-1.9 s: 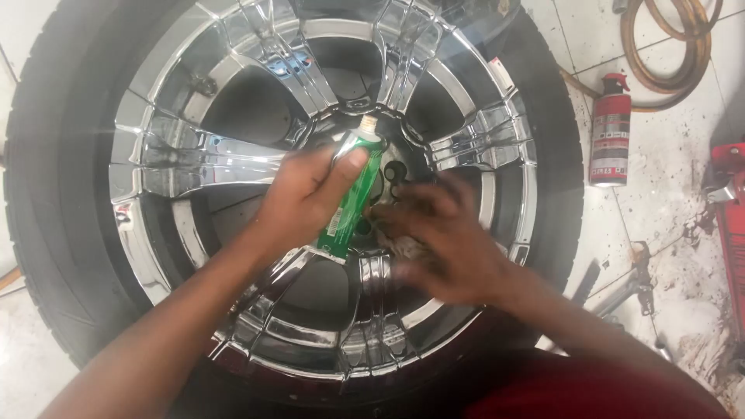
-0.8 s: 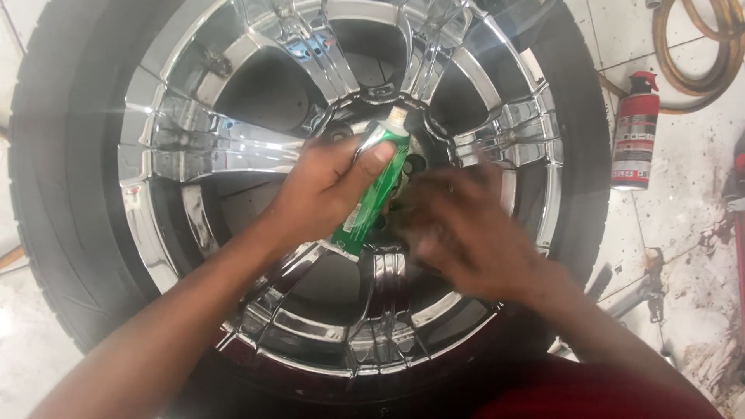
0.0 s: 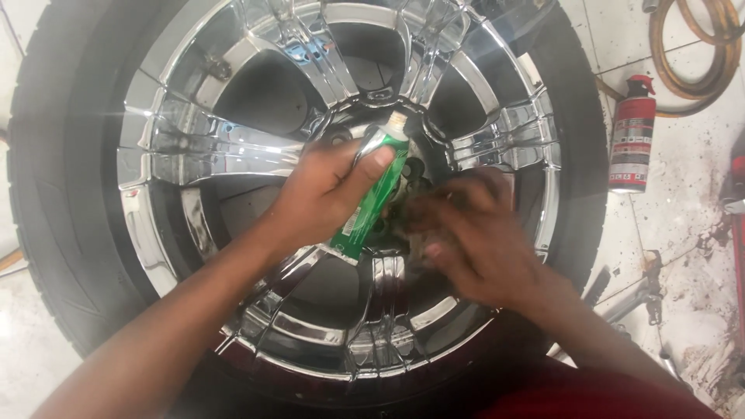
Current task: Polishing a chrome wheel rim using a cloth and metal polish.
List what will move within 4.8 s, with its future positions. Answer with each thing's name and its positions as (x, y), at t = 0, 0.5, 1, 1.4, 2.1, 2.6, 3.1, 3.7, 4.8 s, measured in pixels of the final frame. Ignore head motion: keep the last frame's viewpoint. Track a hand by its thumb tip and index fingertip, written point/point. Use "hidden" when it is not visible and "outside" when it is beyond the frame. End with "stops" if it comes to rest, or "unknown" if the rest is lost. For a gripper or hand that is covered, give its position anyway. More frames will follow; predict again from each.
dirty beige polishing cloth: (417, 236) (409, 233) (418, 236) (412, 219) (435, 218) (433, 221) (431, 215) (434, 221) (413, 217)
right hand: (427, 247)/(416, 203) (405, 277)/(392, 223) (427, 262)/(413, 213) (414, 276)/(411, 241) (429, 233)/(439, 193) (418, 261)/(424, 225) (421, 241)/(439, 215) (434, 223)/(456, 212) (415, 261)/(407, 247)

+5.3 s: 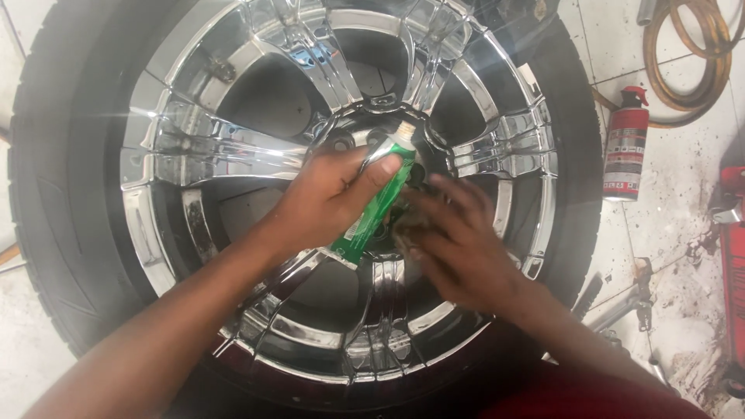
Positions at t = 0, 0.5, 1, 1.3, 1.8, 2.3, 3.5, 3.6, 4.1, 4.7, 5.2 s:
dirty beige polishing cloth: (411, 227) (418, 233) (406, 227) (415, 229) (433, 233) (424, 242) (365, 285) (360, 274) (391, 270) (384, 252) (406, 252)
left hand: (392, 166)/(383, 181) (389, 164)/(390, 178) (390, 161)/(387, 181) (394, 164)/(383, 185) (397, 167)/(377, 184) (399, 168)/(384, 185) (395, 166)/(394, 190) (384, 165)/(382, 184) (385, 169)/(368, 199) (385, 155)/(380, 183) (406, 185)/(401, 185)
right hand: (413, 253)/(402, 235) (422, 231)/(425, 218) (400, 277)/(396, 249) (404, 274)/(410, 244) (447, 219)/(447, 193) (430, 258)/(420, 239) (396, 323)/(356, 284) (380, 339)/(339, 304) (406, 289)/(404, 255) (396, 273)/(401, 247) (414, 260)/(413, 247)

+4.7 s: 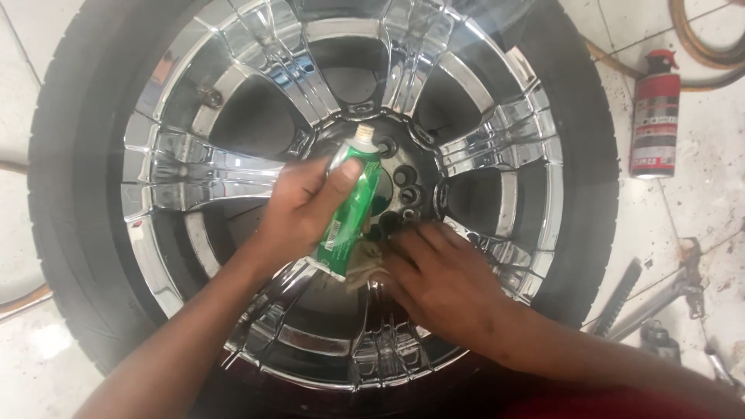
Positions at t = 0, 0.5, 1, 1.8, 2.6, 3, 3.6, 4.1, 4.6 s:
green metal polish tube: (348, 206) (350, 213) (379, 240) (380, 248) (382, 249) (381, 249) (374, 225) (346, 216) (341, 213)
dirty beige polishing cloth: (365, 263) (387, 261) (478, 247) (475, 267) (472, 272) (469, 272) (490, 261) hidden hidden
left hand: (351, 168)/(355, 194) (375, 196)/(375, 195) (403, 253)/(413, 234) (406, 244)/(412, 246) (407, 237)/(400, 256) (406, 237)/(397, 257) (386, 210)/(400, 226) (352, 188)/(374, 210) (348, 188)/(376, 202)
right hand: (378, 283)/(383, 256) (396, 269)/(395, 255) (475, 227)/(490, 211) (447, 258)/(441, 190) (445, 264)/(439, 192) (446, 261)/(439, 194) (465, 247)/(454, 180) (482, 221)/(411, 154) (457, 195)/(444, 173)

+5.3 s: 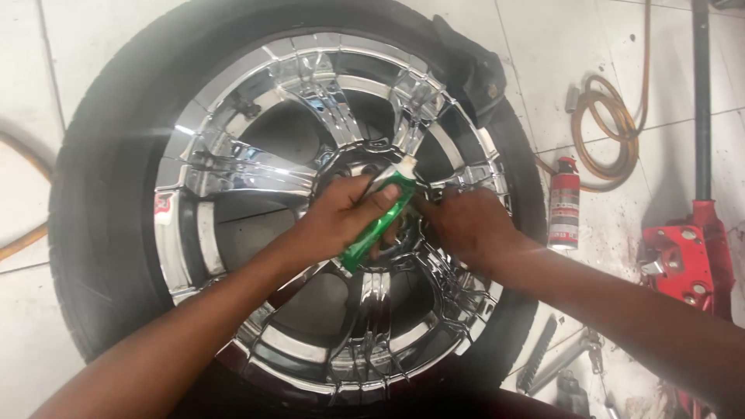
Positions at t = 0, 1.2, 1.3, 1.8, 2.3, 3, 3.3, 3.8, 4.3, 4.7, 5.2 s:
green metal polish tube: (377, 216) (375, 210) (374, 209) (372, 207) (372, 205) (375, 206) (375, 210) (365, 195) (359, 189) stops
dirty beige polishing cloth: hidden hidden hidden hidden hidden hidden hidden (452, 178) (407, 183) (401, 171) (407, 175)
left hand: (394, 190)/(397, 215) (388, 184)/(395, 208) (389, 184)/(396, 207) (386, 179)/(393, 203) (388, 179)/(392, 205) (390, 181)/(395, 201) (392, 179)/(398, 200) (374, 162)/(389, 177) (365, 153)/(381, 167) (369, 157)/(384, 179) (366, 155)/(381, 172)
right hand: (430, 226)/(415, 188) (440, 245)/(404, 210) (451, 248)/(408, 214) (434, 226)/(403, 187) (431, 218)/(400, 182) (434, 226)/(406, 188) (445, 232)/(413, 203) (446, 179)/(448, 143) (421, 210)/(402, 188) (414, 185)/(403, 168) (424, 209)/(417, 198)

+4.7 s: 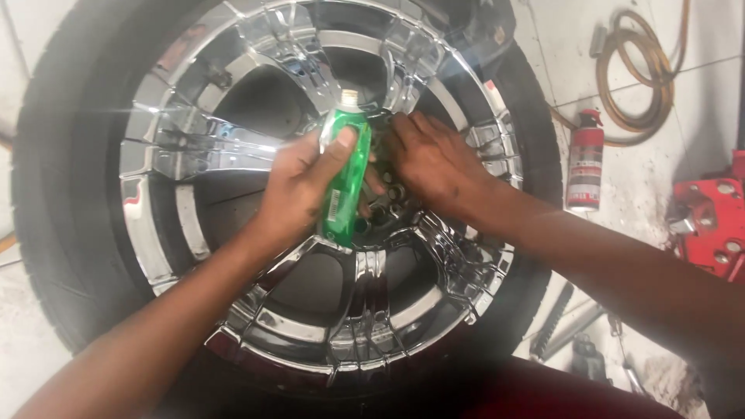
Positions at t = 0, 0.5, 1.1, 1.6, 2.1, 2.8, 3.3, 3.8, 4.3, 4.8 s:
right hand: (407, 161)/(393, 142) (418, 187)/(410, 175) (408, 189)/(399, 177) (411, 183)/(408, 172) (422, 185)/(417, 179) (402, 186)/(413, 183) (416, 196)/(408, 182) (410, 191)/(406, 178) (417, 208)/(421, 195) (410, 182)/(417, 177)

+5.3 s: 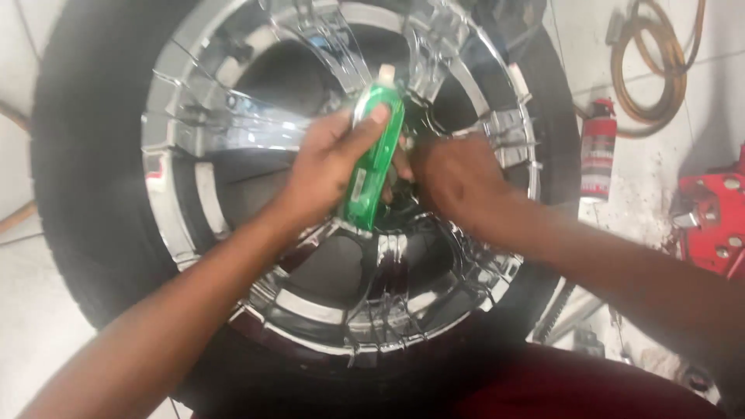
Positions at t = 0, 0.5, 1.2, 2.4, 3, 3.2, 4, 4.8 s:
dirty beige polishing cloth: hidden hidden (438, 161) (448, 167) (433, 177) (430, 142) (434, 196) (415, 222)
right hand: (425, 177)/(428, 175) (432, 198)/(429, 191) (455, 187)/(432, 167) (453, 194)/(439, 157) (452, 179)/(448, 175) (444, 152)/(435, 135) (436, 215)/(443, 205) (418, 241)/(412, 224)

